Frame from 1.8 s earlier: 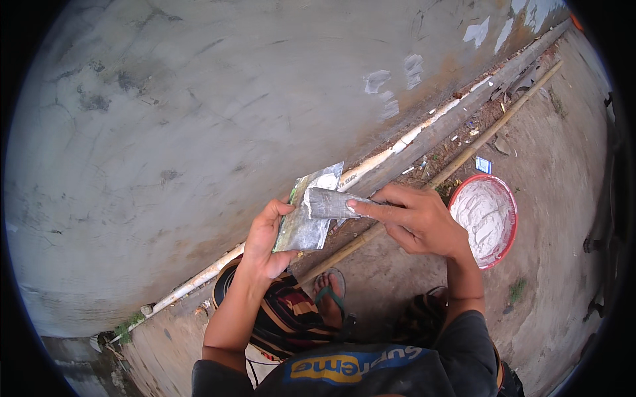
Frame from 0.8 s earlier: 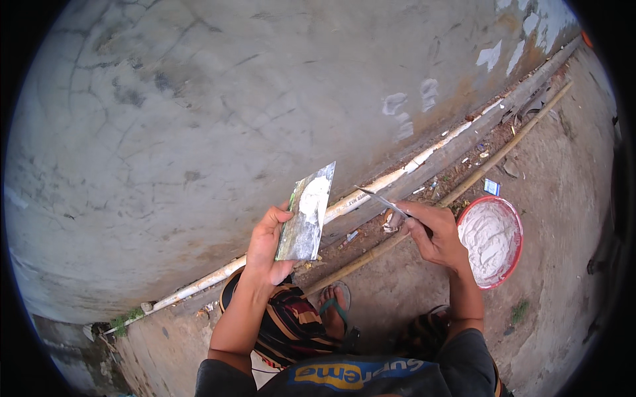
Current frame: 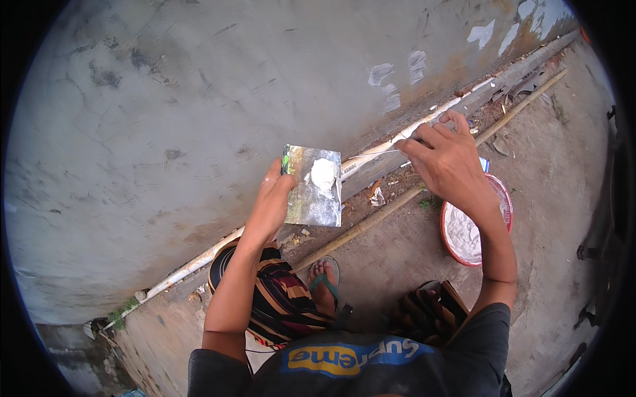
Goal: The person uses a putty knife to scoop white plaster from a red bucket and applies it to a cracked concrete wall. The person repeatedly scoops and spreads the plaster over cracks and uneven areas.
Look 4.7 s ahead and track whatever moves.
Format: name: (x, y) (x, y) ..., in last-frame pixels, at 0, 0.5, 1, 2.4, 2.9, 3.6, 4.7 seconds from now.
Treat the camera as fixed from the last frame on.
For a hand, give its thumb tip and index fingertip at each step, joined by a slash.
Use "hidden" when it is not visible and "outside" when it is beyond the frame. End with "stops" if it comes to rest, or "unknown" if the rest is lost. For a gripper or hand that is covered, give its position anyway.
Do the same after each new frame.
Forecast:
metal putty knife: (388, 151) (374, 167) (397, 207) outside outside outside outside
wide rectangular metal scraper plate: (313, 186) (322, 185) (318, 175) (221, 194) (214, 199) (228, 194) (244, 188)
left hand: (291, 180)/(299, 163) (304, 175)/(312, 160) (298, 166)/(302, 152) (185, 218)/(194, 179) (181, 224)/(186, 181) (193, 220)/(197, 177) (212, 209)/(213, 166)
right hand: (416, 152)/(409, 146) (398, 171)/(391, 164) (413, 196)/(409, 195) (299, 36)/outside (297, 20)/outside (312, 14)/outside outside

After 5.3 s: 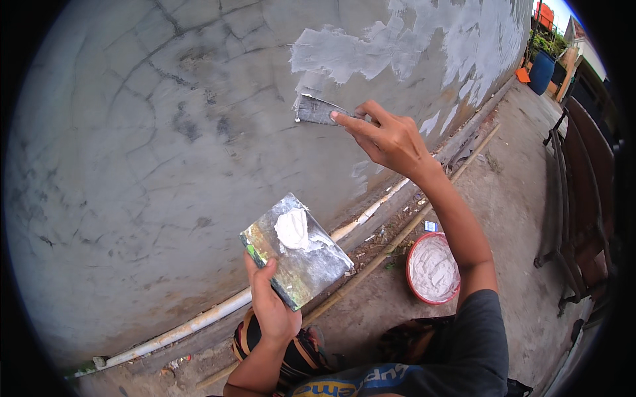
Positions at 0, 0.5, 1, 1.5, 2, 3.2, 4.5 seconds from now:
metal putty knife: (332, 114) (331, 118) (329, 142) (340, 139) (346, 131) (324, 145) (363, 114)
right hand: (361, 130)/(338, 115) (354, 129)/(332, 118) (357, 148)/(330, 142) (367, 143)/(342, 138) (376, 136)/(348, 131) (362, 154)/(330, 144) (385, 133)/(362, 116)

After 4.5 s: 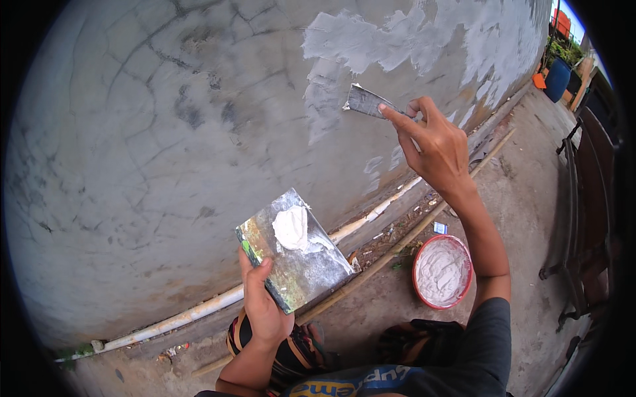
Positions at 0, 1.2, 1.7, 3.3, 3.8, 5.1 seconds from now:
metal putty knife: (381, 107) (392, 89) (392, 99) (390, 235) (387, 250) (399, 226)
wide rectangular metal scraper plate: (294, 251) (295, 246) (301, 244) (318, 243) (329, 248) (337, 244)
left hand: (258, 259)/(262, 229) (265, 254)/(267, 223) (270, 250)/(271, 219) (305, 235)/(316, 237) (313, 231)/(325, 227) (322, 233)/(316, 217)
right hand: (403, 129)/(380, 109) (412, 113)/(394, 88) (407, 122)/(394, 100) (409, 240)/(398, 228) (396, 246)/(398, 259) (419, 228)/(418, 225)

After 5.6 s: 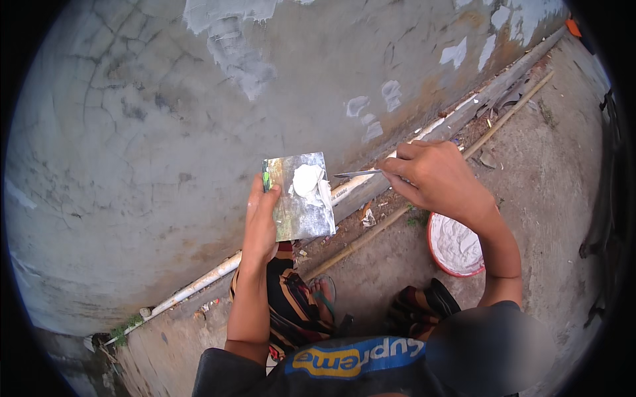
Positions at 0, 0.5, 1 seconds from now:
metal putty knife: (372, 172) (358, 191) (346, 191)
right hand: (396, 177)/(395, 169) (388, 196)/(385, 189) (379, 206)/(375, 195)

